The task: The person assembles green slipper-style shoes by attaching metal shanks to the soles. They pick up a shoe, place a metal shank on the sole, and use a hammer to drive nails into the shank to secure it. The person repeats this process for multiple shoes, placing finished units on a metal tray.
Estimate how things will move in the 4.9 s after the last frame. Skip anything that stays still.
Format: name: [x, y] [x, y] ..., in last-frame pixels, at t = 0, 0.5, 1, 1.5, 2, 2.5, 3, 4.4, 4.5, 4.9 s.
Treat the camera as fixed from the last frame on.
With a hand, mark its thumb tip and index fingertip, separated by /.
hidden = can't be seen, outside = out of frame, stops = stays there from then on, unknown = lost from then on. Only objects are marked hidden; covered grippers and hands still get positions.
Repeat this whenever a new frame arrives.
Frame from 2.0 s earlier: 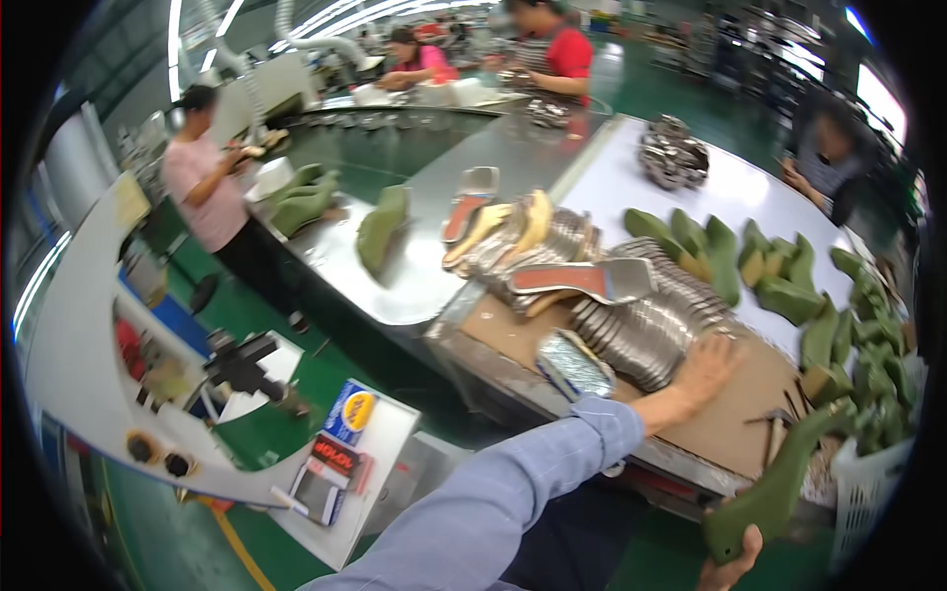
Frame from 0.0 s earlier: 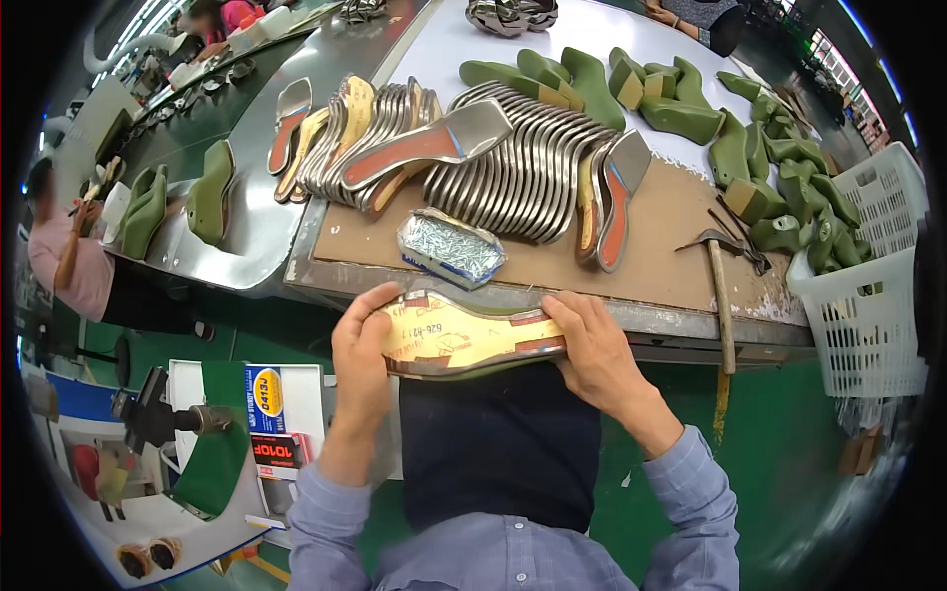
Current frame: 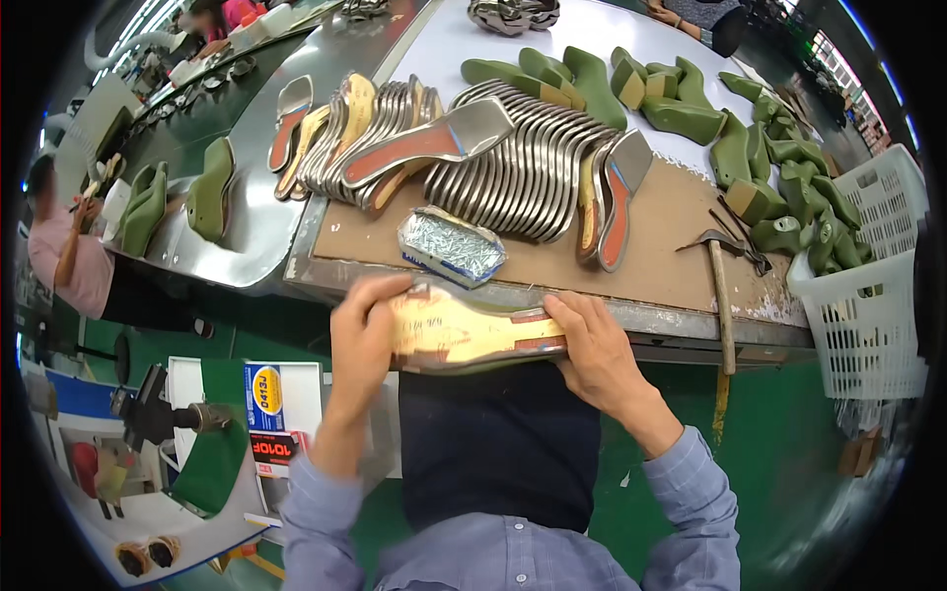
wooden-handled cobbler's hammer: [721, 288] [721, 288] [721, 288] [730, 283] [764, 300] [715, 325] [710, 345] [795, 339] [781, 340] [757, 354]
green shoe last: [473, 366] [470, 351] [483, 345] [478, 335] [480, 334] [478, 334] [480, 337] [472, 358] [472, 358] [481, 346]
yellow and silver insole: [473, 331] [464, 320] [485, 319] [477, 313] [478, 315] [479, 313] [483, 319] [472, 329] [472, 329] [480, 322]
left hand: [385, 305]/[405, 284] [472, 246]/[463, 235] [518, 255]/[528, 232] [554, 311]/[545, 305] [554, 320]/[548, 312] [563, 337]/[550, 313] [515, 359]/[528, 304] [454, 234]/[452, 225] [462, 226]/[462, 219] [544, 305]/[544, 290]
right hand: [561, 352]/[552, 299] [557, 356]/[554, 302] [551, 352]/[553, 299] [726, 325]/[732, 294] [722, 396]/[744, 343] [690, 399]/[705, 347] [677, 423]/[701, 373] [756, 419]/[779, 376] [745, 419]/[769, 374] [721, 428]/[744, 385]

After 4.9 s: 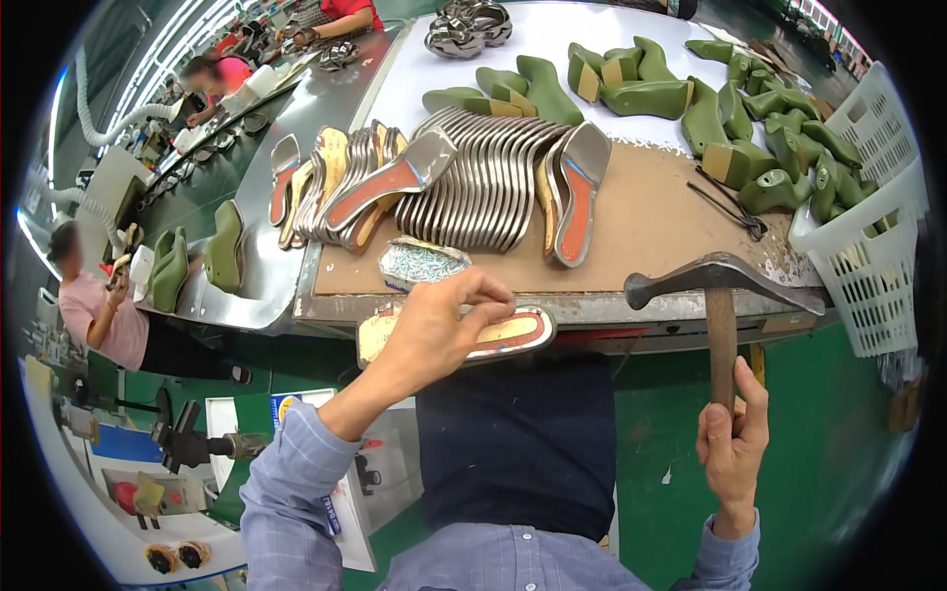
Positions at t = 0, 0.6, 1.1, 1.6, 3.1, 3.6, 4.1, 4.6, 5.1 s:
wooden-handled cobbler's hammer: [721, 322] [682, 329] [646, 292] [672, 301] [639, 268] [680, 239] [679, 231] [695, 243] [674, 240]
green shoe last: [466, 356] [464, 357] [460, 351] [464, 347] [457, 352] [221, 268] [242, 245] [201, 240] [200, 251]
green shoe last: [223, 247] [223, 247] [223, 247] [223, 247] [223, 247] [223, 247] [223, 247] [186, 257] hidden
left hand: [500, 308]/[501, 295] [522, 315]/[511, 313] [531, 328]/[517, 318] [488, 365]/[481, 314] [506, 365]/[495, 317] [214, 296]/[204, 303] [243, 257]/[227, 273] [210, 228]/[199, 219] [283, 201]/[269, 187]
right hand: [711, 410]/[733, 359] [680, 418]/[698, 369] [652, 396]/[659, 342] [682, 401]/[695, 346] [663, 353]/[665, 306] [702, 288]/[704, 256] [704, 274]/[707, 249] [710, 278]/[721, 260] [691, 285]/[699, 262]

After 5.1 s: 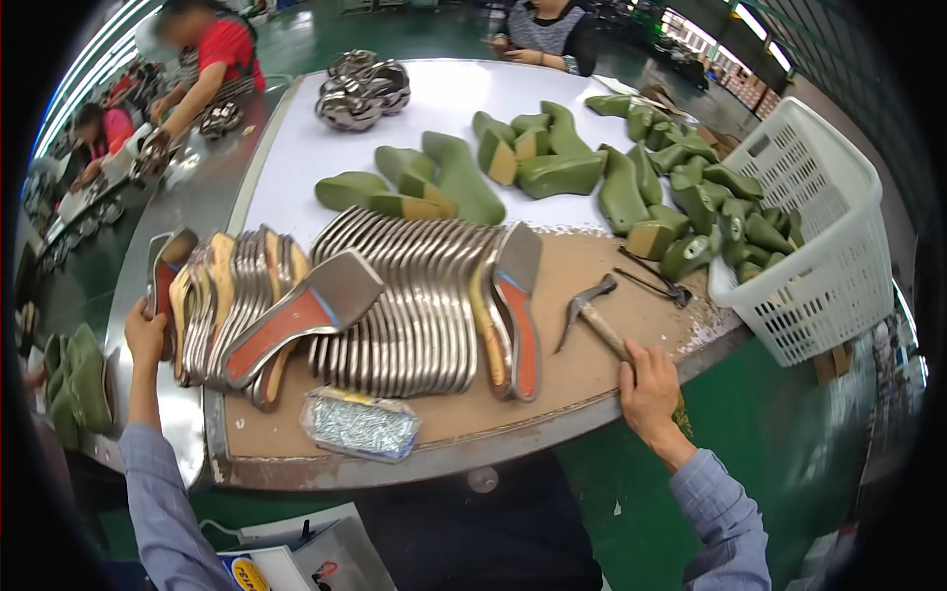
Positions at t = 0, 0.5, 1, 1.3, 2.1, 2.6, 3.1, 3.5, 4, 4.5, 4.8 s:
wooden-handled cobbler's hammer: [604, 328] [604, 334] [604, 334] [604, 334] [604, 334] [604, 334] [604, 334] [604, 334] [604, 334] [598, 327] [638, 321]
green shoe last: [561, 174] [561, 174] [565, 176] [584, 175] [470, 482] [461, 507] [426, 530] [425, 529] [422, 518] stops
orange and silver insole: [166, 278] [80, 325] [172, 482] [279, 492] [371, 463] [412, 513] [411, 517] [410, 516] [425, 510] [438, 518] [433, 517]
left hand: [156, 316]/[139, 296] [85, 362]/[87, 342] [168, 490]/[158, 461] [284, 492]/[276, 450] [433, 511]/[475, 465] [302, 532]/[257, 453] [340, 484]/[322, 453] [363, 417]/[353, 408] [420, 458]/[420, 450] [467, 467]/[463, 455] [479, 473]/[472, 466]
right hand: [626, 366]/[631, 345] [591, 201]/[617, 177] [523, 210]/[535, 176] [562, 200]/[589, 184] [530, 530]/[534, 470] [501, 497]/[502, 451] [488, 499]/[458, 480] [489, 503]/[464, 482] [482, 499]/[454, 475] [631, 358]/[634, 329] [655, 375]/[650, 342]

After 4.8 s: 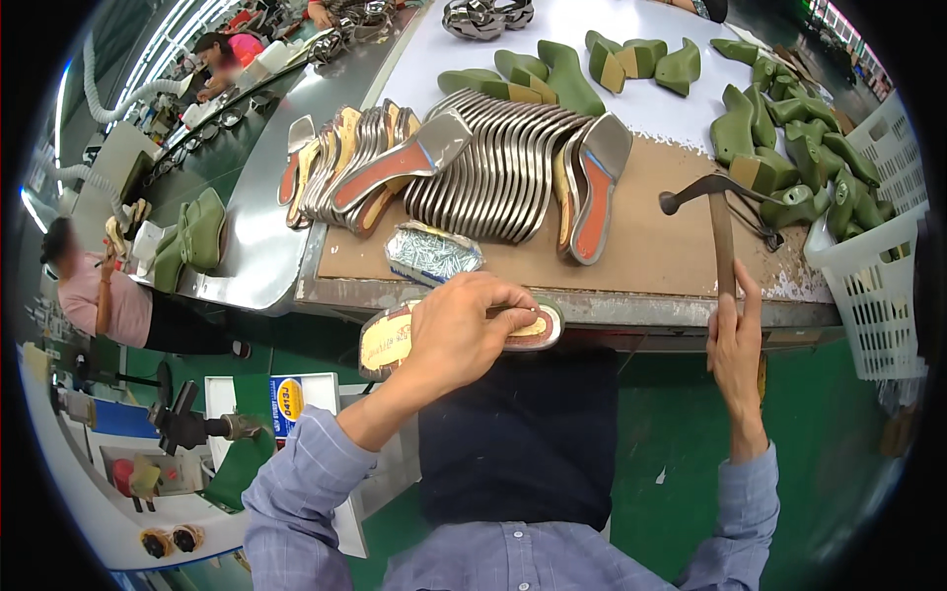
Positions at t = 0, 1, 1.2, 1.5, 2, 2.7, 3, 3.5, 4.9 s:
wooden-handled cobbler's hammer: [722, 236] [617, 322] [666, 304] [669, 307] [833, 273] [746, 273] [649, 295] [733, 280] [733, 280]
green shoe last: [462, 346] [464, 349] [465, 345] [471, 341] [469, 341] [464, 342] [469, 342] [228, 204] [254, 231]
orange and silver insole: [598, 191] [598, 191] [598, 191] [598, 191] [598, 191] [598, 191] [598, 191] [598, 191] [684, 180]
green shoe last: [481, 84] [481, 84] [481, 84] [481, 84] [481, 84] [481, 84] [481, 84] [481, 84] [494, 103]
left hand: [522, 315]/[519, 310] [534, 323]/[530, 309] [507, 346]/[501, 288] [515, 346]/[496, 297] [514, 353]/[494, 303] [518, 347]/[490, 302] [520, 352]/[493, 299] [212, 234]/[200, 222] [467, 106]/[499, 87]
right hand: [727, 298]/[730, 262] [660, 403]/[662, 358] [680, 409]/[694, 356] [673, 399]/[696, 344] [741, 415]/[803, 364] [697, 393]/[716, 355] [661, 369]/[667, 333] [598, 226]/[638, 218] [655, 229]/[633, 230]

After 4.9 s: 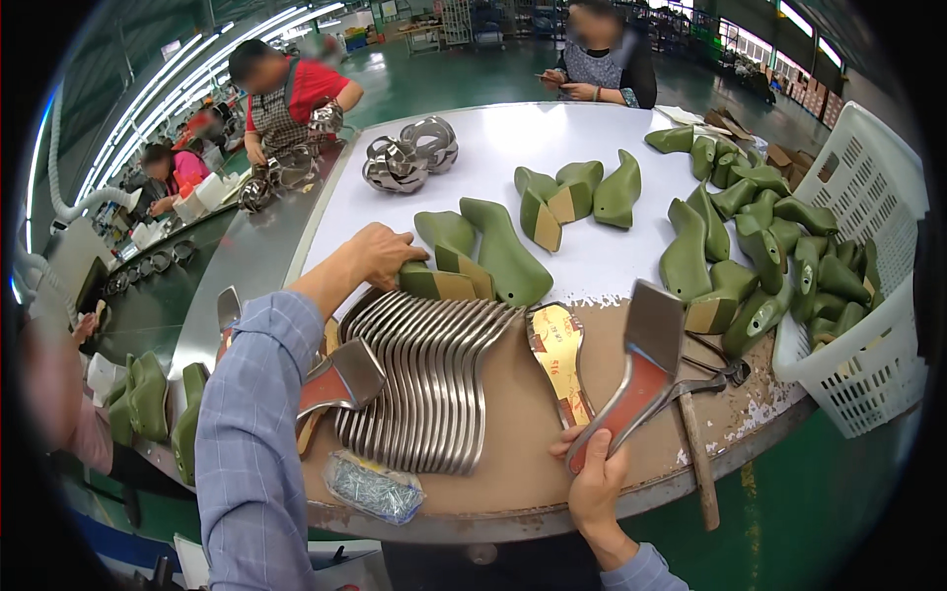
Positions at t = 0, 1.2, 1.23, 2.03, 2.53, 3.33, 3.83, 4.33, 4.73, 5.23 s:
wooden-handled cobbler's hammer: [694, 439] [694, 439] [694, 439] [694, 439] [694, 439] [697, 415] [643, 520] [662, 526] [630, 555] [747, 521]
orange and silver insole: [636, 384] [412, 479] [383, 495] [387, 567] [392, 571] [413, 578] stops
green shoe last: [422, 278] [416, 553] [407, 564] [384, 541] [390, 547] outside outside outside outside outside
left hand: [393, 286]/[426, 256] [422, 563]/[395, 445] [406, 574]/[382, 456] [395, 475]/[385, 458] [376, 459]/[375, 447] [476, 552]/[466, 545] [483, 561]/[479, 551] [448, 581]/[441, 539] stops
right hand: [606, 434]/[583, 429] outside/[499, 515] outside/[489, 526] [481, 563]/[445, 531] [476, 564]/[447, 535] [699, 459]/[705, 424] [650, 585]/[658, 551] outside/[666, 555] outside/[662, 577] outside

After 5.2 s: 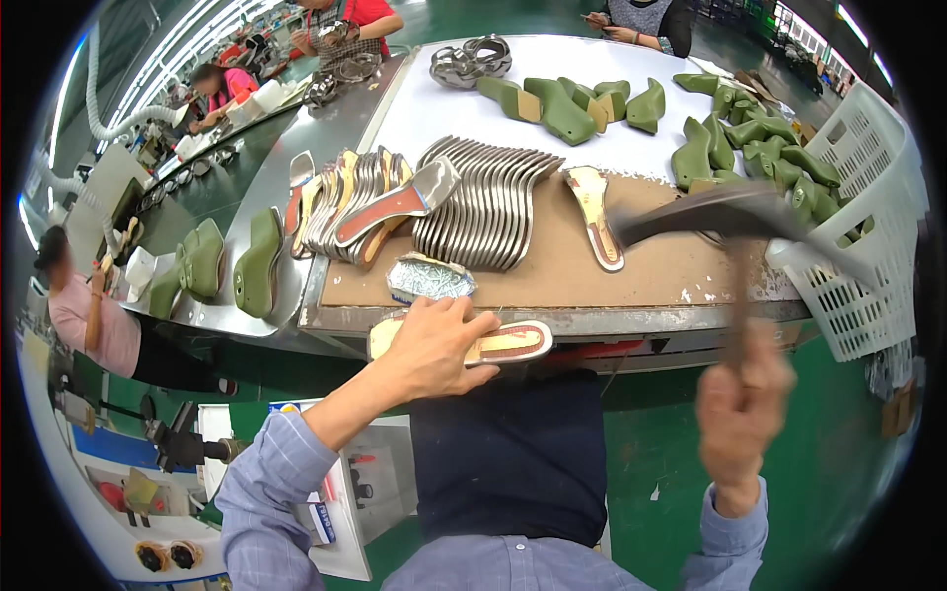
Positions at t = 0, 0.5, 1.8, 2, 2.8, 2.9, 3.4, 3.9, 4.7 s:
wooden-handled cobbler's hammer: [738, 266] [662, 299] [685, 263] [688, 260] [671, 266] stops
green shoe last: [257, 264] [257, 264] [257, 264] [252, 245] [228, 234] stops
orange and silver insole: [466, 341] [470, 344] [308, 290] [309, 285] hidden hidden hidden hidden [274, 237]
green shoe last: [466, 359] [473, 361] [274, 288] [274, 263] [251, 237] stops
orange and silver insole: [299, 192] [299, 192] [299, 192] [299, 192] [256, 188] [244, 203] [296, 254] [345, 267] [345, 260]
green shoe last with tan heel: [586, 102] [586, 102] [586, 102] [586, 102] [586, 102] [586, 102] [594, 145] [616, 143] [616, 143]
left hand: [491, 371]/[492, 325] [497, 372]/[494, 325] [279, 315]/[262, 314] [265, 277]/[248, 284] [257, 208]/[248, 213] [242, 220]/[239, 220] [302, 291]/[292, 286] [349, 320]/[340, 293] [362, 317]/[363, 306]
right hand: [696, 387]/[717, 342] [667, 367]/[683, 325] [704, 303]/[702, 276] [705, 300]/[704, 274] [591, 153]/[603, 129] [593, 127]/[607, 105] [623, 168]/[637, 166] [667, 173]/[697, 154] [637, 124]/[648, 109]

